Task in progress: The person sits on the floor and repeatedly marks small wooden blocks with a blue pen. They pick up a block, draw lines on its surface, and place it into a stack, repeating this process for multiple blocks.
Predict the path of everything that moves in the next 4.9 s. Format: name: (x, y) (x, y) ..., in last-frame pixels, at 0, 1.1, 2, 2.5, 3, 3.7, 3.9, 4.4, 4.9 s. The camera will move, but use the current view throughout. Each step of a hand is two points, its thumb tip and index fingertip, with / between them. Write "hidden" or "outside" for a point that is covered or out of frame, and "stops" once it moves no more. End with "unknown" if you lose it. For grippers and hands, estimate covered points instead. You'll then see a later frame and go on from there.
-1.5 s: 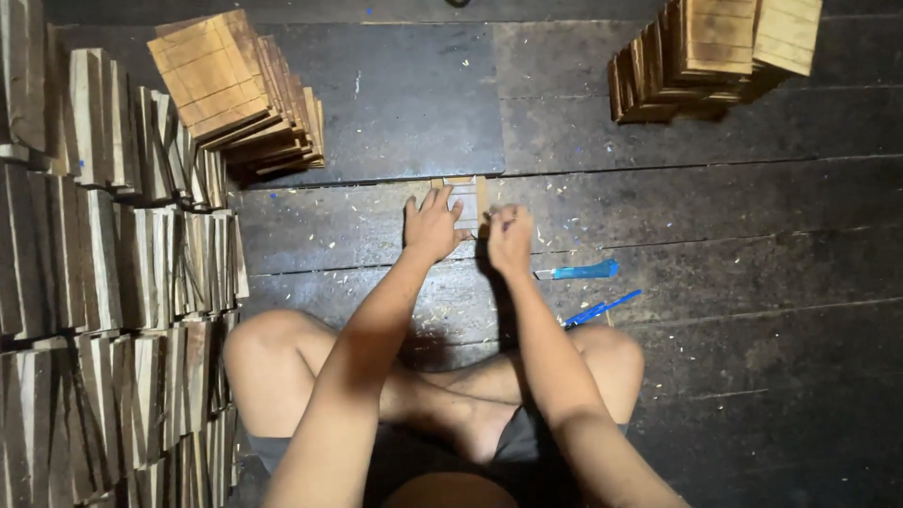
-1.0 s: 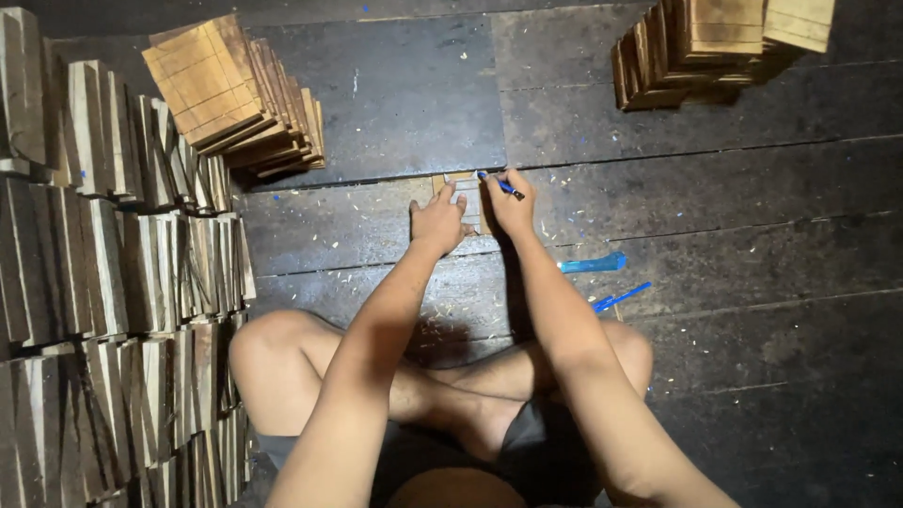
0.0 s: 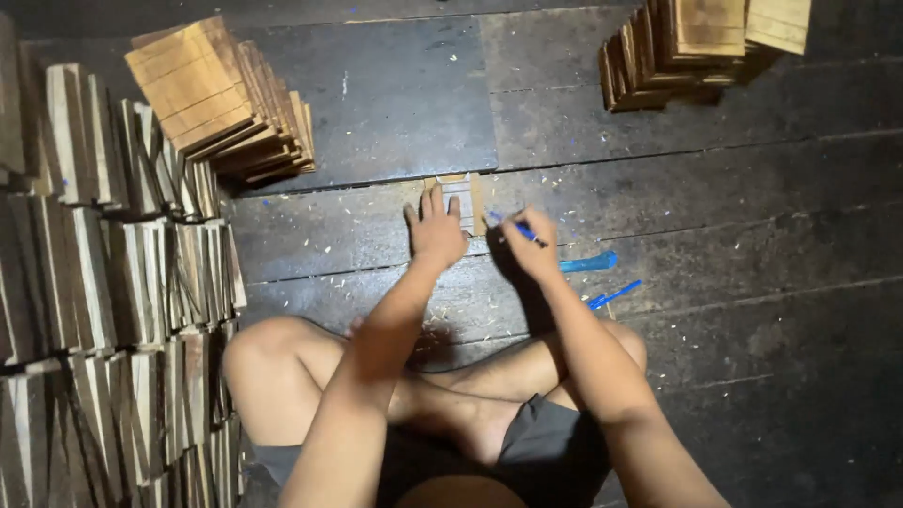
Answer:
blue pen: (521, 230) (439, 202) (431, 148) (439, 148) (494, 186) (488, 253) (481, 253) stops
clear plastic template: (457, 202) (466, 223) (463, 210) (463, 208) (455, 200) stops
left hand: (467, 234)/(454, 199) (500, 259)/(486, 240) (499, 257)/(486, 238) (499, 259)/(491, 238) (458, 223)/(462, 213) (447, 225)/(461, 219) (449, 224)/(462, 219) (451, 226)/(460, 214) (458, 203)/(458, 213)
right hand: (505, 223)/(512, 225) (432, 218)/(435, 214) (425, 169)/(431, 168) (430, 161)/(433, 155) (481, 180)/(491, 185) (478, 243)/(488, 253) (472, 241)/(480, 256) (474, 242)/(485, 254) (469, 244)/(477, 256)

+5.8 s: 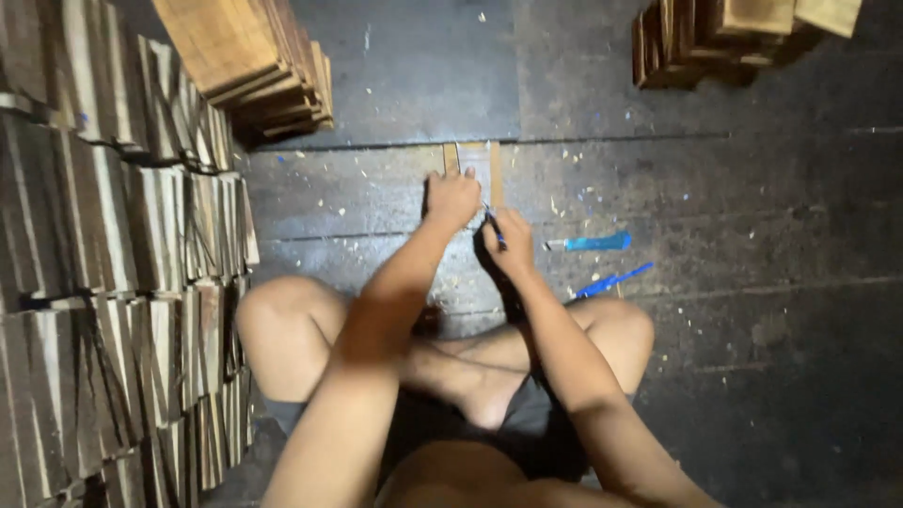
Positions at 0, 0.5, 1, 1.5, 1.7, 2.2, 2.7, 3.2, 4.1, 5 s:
blue pen: (495, 229) (494, 141) (487, 112) (497, 105) (488, 107) (488, 113) (466, 101) (544, 205) (604, 187) (777, 2)
clear plastic template: (476, 172) (468, 165) (472, 167) (472, 165) (473, 163) (474, 167) (471, 167) (491, 178) (531, 252) (531, 252)
small wooden block: (473, 175) (469, 173) (471, 172) (469, 171) (470, 170) (473, 171) (468, 173) (468, 166) (235, 8) (198, 1)
small wooden block: (758, 14) (758, 14) (758, 14) (758, 14) (758, 14) (758, 14) (758, 14) (758, 14) (758, 14) outside
left hand: (477, 196)/(473, 192) (478, 191)/(478, 192) (475, 190)/(473, 190) (473, 188)/(473, 190) (473, 187)/(474, 189) (476, 186)/(477, 189) (471, 191)/(472, 194) (495, 220)/(497, 206) (327, 51)/outside (306, 5)/outside
right hand: (487, 223)/(492, 228) (470, 140)/(478, 144) (470, 122)/(477, 121) (485, 122)/(490, 116) (484, 123)/(483, 118) (471, 125)/(479, 125) (466, 124)/(462, 122) (531, 192)/(534, 184) (602, 171)/(601, 152) (717, 6)/outside

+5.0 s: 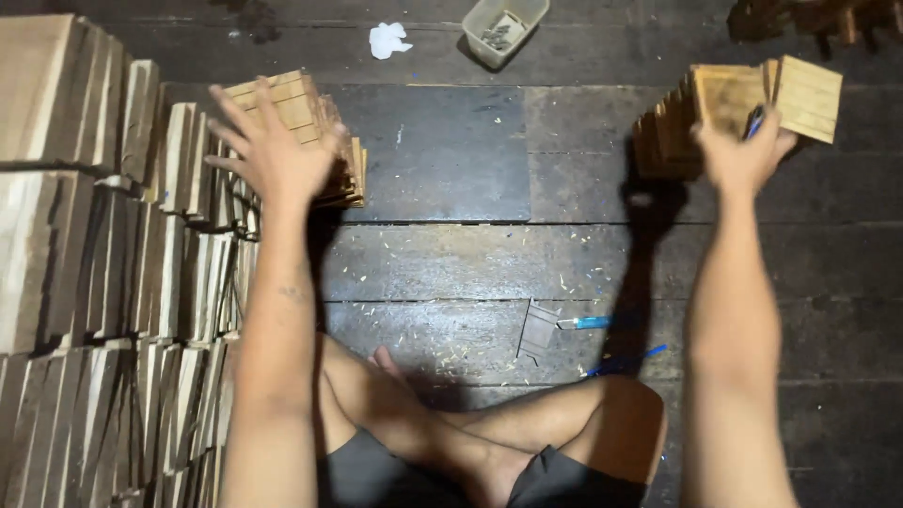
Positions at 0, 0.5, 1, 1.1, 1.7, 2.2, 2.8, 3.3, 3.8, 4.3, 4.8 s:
blue pen: (753, 123) (500, 278) (534, 328) (536, 320) (493, 247) (506, 257) (523, 241) (535, 271) (528, 305) (491, 245) (472, 193)
clear plastic template: (538, 330) (538, 330) (527, 325) (527, 320) (484, 249) (485, 250) (488, 249) (487, 248) (486, 248) (485, 250) (486, 257)
small wooden block: (731, 99) (492, 268) (483, 256) stops
left hand: (347, 124)/(253, 78) (463, 292)/(466, 277) (481, 290)/(480, 264) (475, 283)/(481, 259) (472, 289)/(475, 256) (483, 284)/(481, 259) (489, 276)/(488, 250) (485, 267)/(485, 252) (484, 264)/(485, 252) (529, 301)/(518, 291) (529, 316)/(502, 271)
right hand: (700, 125)/(761, 101) (470, 295)/(509, 277) (504, 348)/(545, 316) (512, 336)/(550, 307) (474, 262)/(496, 242) (503, 260)/(505, 249) (511, 235)/(517, 236) (521, 266)/(528, 271) (516, 303)/(524, 303) (481, 253)/(486, 247) (465, 208)/(469, 202)

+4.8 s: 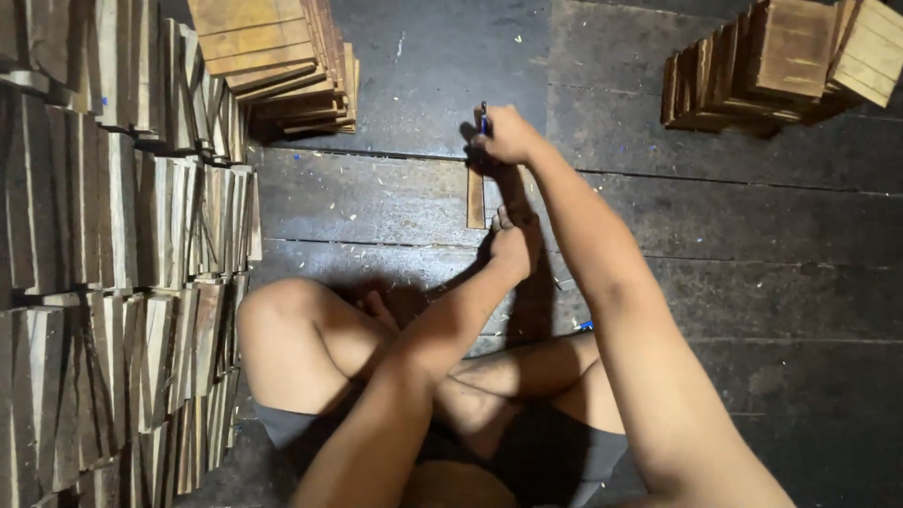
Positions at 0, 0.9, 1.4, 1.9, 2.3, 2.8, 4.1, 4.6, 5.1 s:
blue pen: (484, 123) (480, 153) (495, 142) (486, 150) (504, 174) (502, 188) (557, 229) (534, 263) (514, 247)
left hand: (534, 265)/(509, 215) (532, 253)/(525, 244) (525, 252)/(519, 246) (529, 252)/(517, 246) (531, 258)/(525, 252) (529, 249)/(523, 239) (540, 245)/(539, 232) (495, 204)/(499, 176) (499, 209)/(499, 185)
right hand: (475, 140)/(480, 133) (472, 176)/(477, 171) (479, 161)/(490, 153) (475, 167)/(484, 159) (492, 178)/(500, 173) (496, 195)/(505, 191) (550, 217)/(549, 207) (518, 244)/(526, 246) (501, 229)/(511, 238)

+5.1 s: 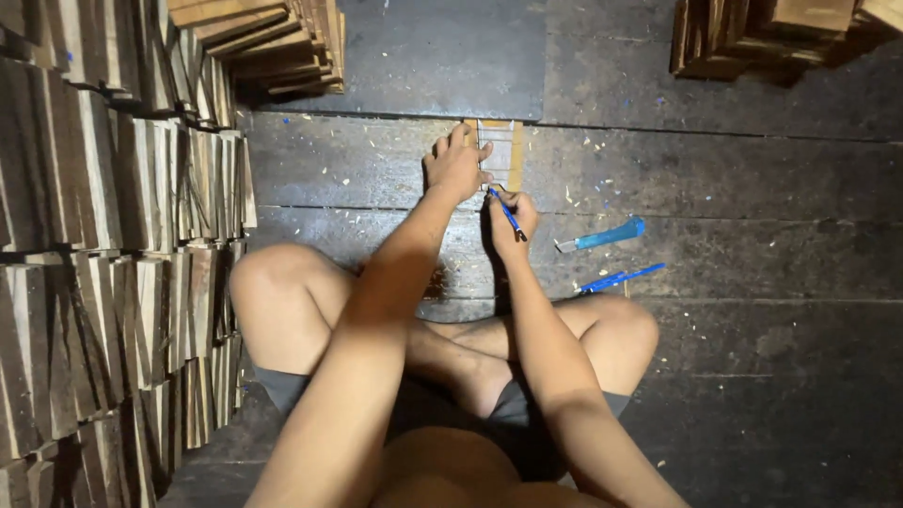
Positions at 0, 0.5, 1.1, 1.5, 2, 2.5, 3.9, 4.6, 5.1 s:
blue pen: (508, 214) (511, 216) (513, 214) (515, 216) (506, 215) (509, 213) (524, 107) (516, 101) (508, 108)
right hand: (495, 196)/(505, 206) (499, 200)/(506, 211) (499, 196)/(504, 206) (499, 197)/(506, 209) (496, 193)/(504, 209) (502, 192)/(508, 207) (501, 118)/(509, 117) (491, 114)/(496, 111) (512, 117)/(507, 115)

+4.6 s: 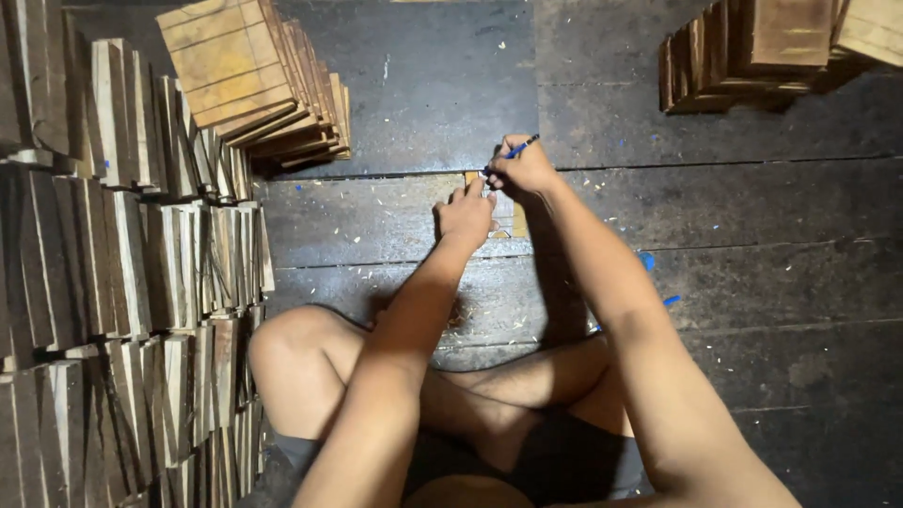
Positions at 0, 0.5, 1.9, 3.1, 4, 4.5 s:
blue pen: (514, 152) (506, 158) (605, 281) (643, 257) (789, 82) (522, 239)
clear plastic template: (499, 207) (500, 204) hidden (512, 262) (502, 246) (456, 265)
small wooden block: (495, 205) (498, 201) (536, 225) (228, 18) (235, 36) (235, 36)
small wooden block: (792, 30) (792, 30) (792, 30) (792, 30) (771, 51) (510, 222)
left hand: (495, 226)/(494, 201) (498, 222)/(497, 198) (553, 266)/(532, 245) (313, 46)/(217, 2) (510, 266)/(526, 234) (470, 257)/(443, 228)
right hand: (491, 166)/(495, 163) (512, 166)/(506, 165) (578, 268)/(579, 262) (639, 237)/(626, 244) (731, 86)/(808, 61) (487, 252)/(527, 244)

